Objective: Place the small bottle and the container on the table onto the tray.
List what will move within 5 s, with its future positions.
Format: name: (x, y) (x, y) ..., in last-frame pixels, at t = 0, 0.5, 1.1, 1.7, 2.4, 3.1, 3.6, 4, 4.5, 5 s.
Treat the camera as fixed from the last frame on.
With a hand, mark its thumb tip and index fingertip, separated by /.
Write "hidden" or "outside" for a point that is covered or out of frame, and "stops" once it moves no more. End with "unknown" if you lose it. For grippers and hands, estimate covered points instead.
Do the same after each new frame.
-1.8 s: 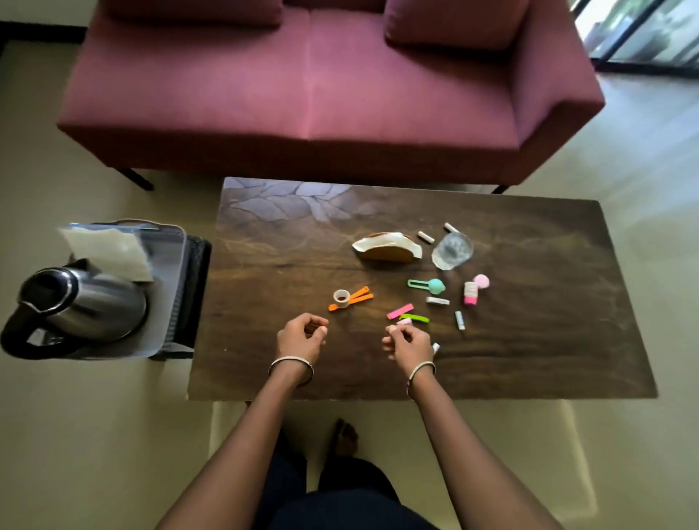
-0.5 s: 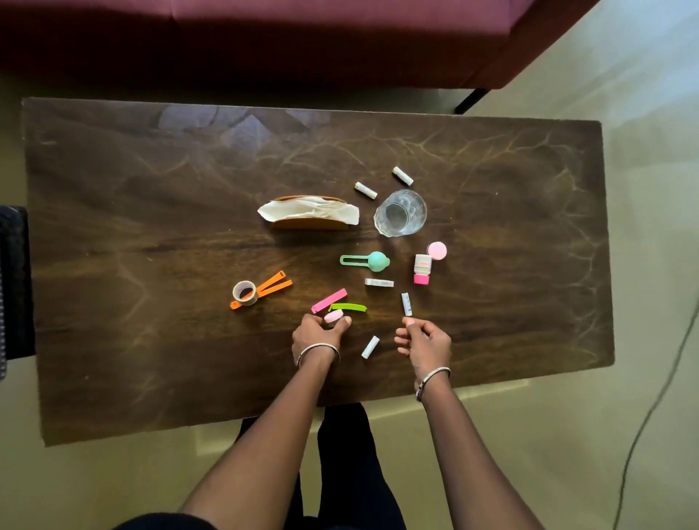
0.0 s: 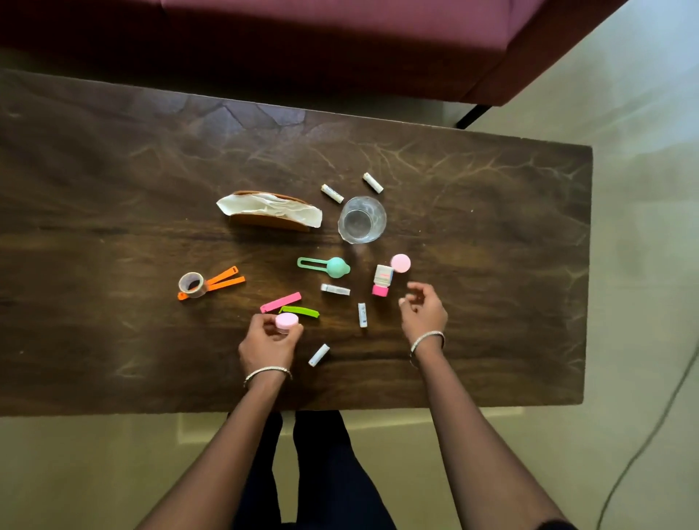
small round pink container: (286, 321) (270, 289) (176, 349) outside outside outside outside stops
small round pink container: (401, 263) (399, 264) (326, 325) (31, 424) outside outside outside stops
left hand: (300, 325)/(280, 321) (283, 297)/(264, 284) (199, 352)/(169, 346) outside outside outside outside outside outside outside
right hand: (406, 302)/(408, 288) (405, 267)/(398, 252) (316, 334)/(330, 320) (15, 437)/(36, 408) outside outside outside outside outside outside

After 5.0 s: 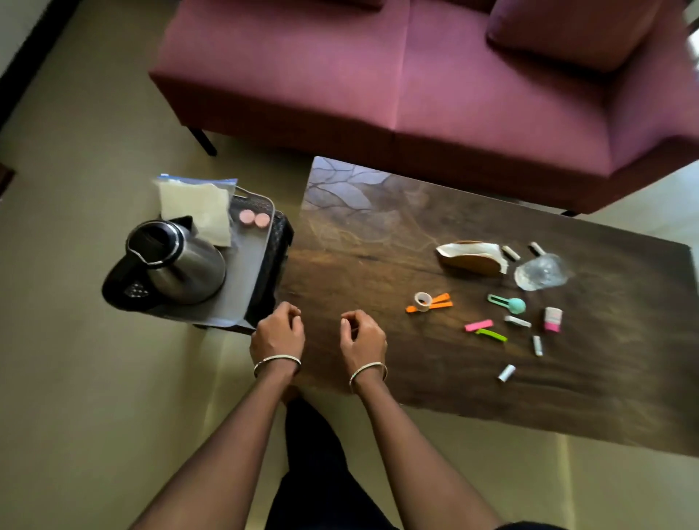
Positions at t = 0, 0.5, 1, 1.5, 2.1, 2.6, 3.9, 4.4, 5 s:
small open white cup-like container: (423, 301) (423, 301) (423, 301) (431, 301) (433, 303) (463, 312) (229, 297) (235, 240) (245, 234)
small white bottle with pink cap: (553, 319) (553, 319) (553, 319) (551, 318) (548, 321) (525, 320) (291, 288) (270, 235) (258, 229)
left hand: (297, 318)/(298, 315) (396, 349)/(394, 347) (443, 308)/(419, 294) (434, 297)/(424, 291) (438, 303)/(430, 300) (467, 308)/(465, 299) (244, 295)/(226, 299) (240, 244)/(229, 231) (240, 238)/(234, 221)
right hand: (345, 322)/(342, 322) (473, 389)/(469, 385) (530, 352)/(525, 351) (558, 320)/(566, 320) (547, 321)/(560, 319) (526, 322)/(535, 315) (280, 287)/(294, 277) (263, 236)/(274, 221) (257, 233)/(259, 222)

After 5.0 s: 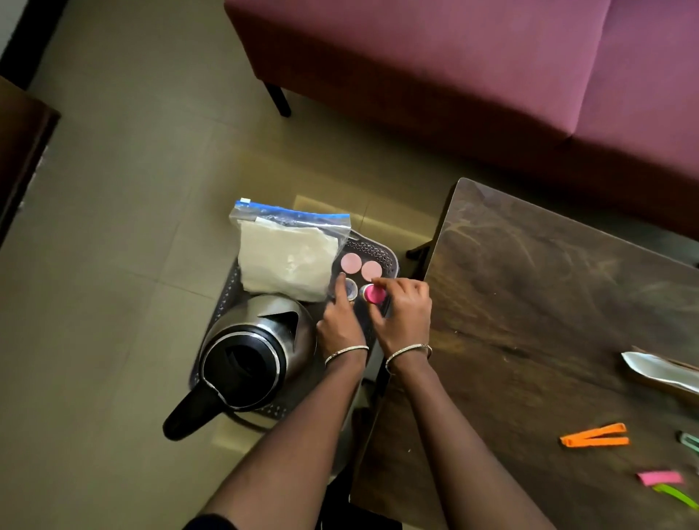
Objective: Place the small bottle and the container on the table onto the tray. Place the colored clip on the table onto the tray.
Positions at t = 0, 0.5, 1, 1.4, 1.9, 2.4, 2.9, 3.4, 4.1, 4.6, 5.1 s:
long orange clip: (596, 441) (596, 441) (596, 441) (596, 441) (596, 441) (596, 441) (596, 441) (596, 441) (586, 446) (603, 513) outside
long orange clip: (594, 433) (594, 433) (594, 433) (594, 433) (594, 433) (594, 433) (594, 433) (594, 433) (582, 433) (628, 483) outside
left hand: (344, 300)/(337, 271) (349, 298)/(338, 269) (350, 304)/(333, 274) (348, 349)/(347, 339) (402, 417)/(401, 414) outside outside (623, 461)/(610, 470) (594, 443)/(587, 449) (597, 506)/(605, 515) outside
right hand: (373, 306)/(377, 286) (371, 305)/(375, 286) (369, 304)/(374, 281) (396, 326)/(394, 308) (472, 433)/(463, 418) outside outside (675, 459)/(663, 447) (620, 435)/(618, 433) outside/(635, 505) outside

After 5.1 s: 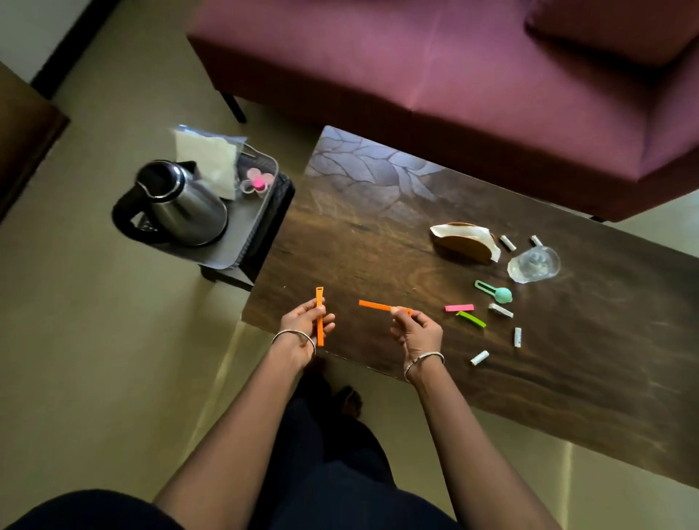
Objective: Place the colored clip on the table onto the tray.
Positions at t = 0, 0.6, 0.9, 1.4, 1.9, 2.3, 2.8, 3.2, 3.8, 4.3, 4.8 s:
long orange clip: (320, 317) (242, 262) (238, 225) (246, 206) (251, 210) (254, 216) stops
long orange clip: (387, 308) (295, 265) (263, 243) (259, 217) stops
left hand: (324, 311)/(325, 304) (246, 265)/(242, 258) (237, 232)/(237, 227) (237, 212)/(243, 206) (241, 217)/(248, 212) (242, 219)/(247, 214) (235, 226)/(247, 218) (250, 233)/(257, 229) (325, 286)/(335, 282) (422, 338)/(431, 335) (454, 305)/(456, 305)
right hand: (391, 312)/(395, 313) (295, 253)/(297, 251) (256, 236)/(266, 231) (252, 209)/(260, 205) (256, 201)/(258, 201) (261, 208)/(263, 209) (266, 223)/(267, 223) (283, 239)/(282, 239) (355, 294)/(354, 293) (476, 352)/(478, 352) (493, 335)/(493, 330)

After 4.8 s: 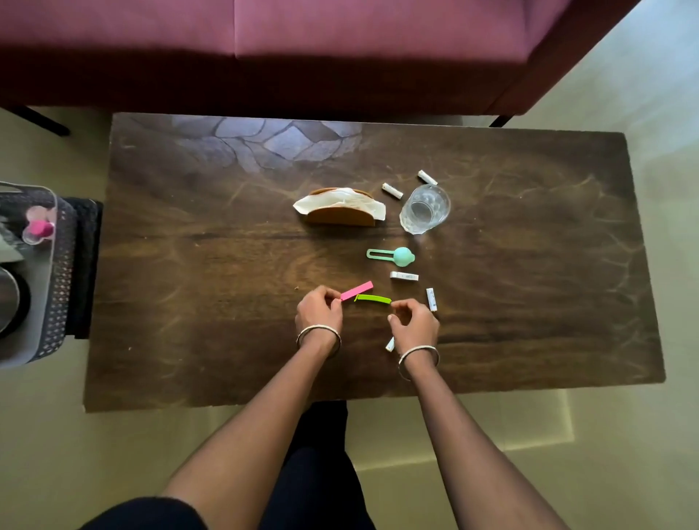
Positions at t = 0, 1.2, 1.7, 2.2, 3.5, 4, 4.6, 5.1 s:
pink clip: (356, 291) (346, 310) (280, 379) (100, 467) (20, 304) (37, 283) (55, 267) (47, 263)
lime green clip: (374, 298) (385, 309) (326, 373) (167, 445) (45, 302) (62, 280) (58, 265) (58, 265)
left hand: (335, 299)/(340, 297) (348, 322)/(340, 315) (277, 410)/(277, 397) (79, 494)/(76, 496) outside/(2, 308) (31, 286)/(33, 280) (45, 276)/(38, 268) (36, 269)/(38, 268)
right hand: (392, 317)/(392, 308) (382, 320)/(388, 319) (332, 399)/(332, 392) (162, 473)/(159, 455) outside/(16, 290) (23, 273)/(31, 267) (72, 258)/(65, 252) (66, 259)/(61, 254)

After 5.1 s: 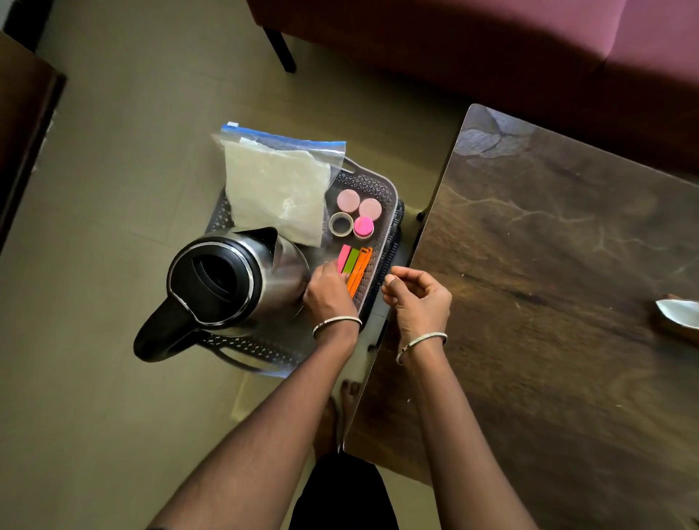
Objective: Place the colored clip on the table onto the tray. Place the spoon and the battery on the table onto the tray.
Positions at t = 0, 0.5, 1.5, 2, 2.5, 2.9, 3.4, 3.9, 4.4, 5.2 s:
left hand: (341, 270)/(336, 266) (331, 306)/(340, 296) outside outside outside outside outside outside outside outside
right hand: (391, 279)/(392, 273) (389, 313)/(390, 307) outside outside outside outside outside outside outside outside

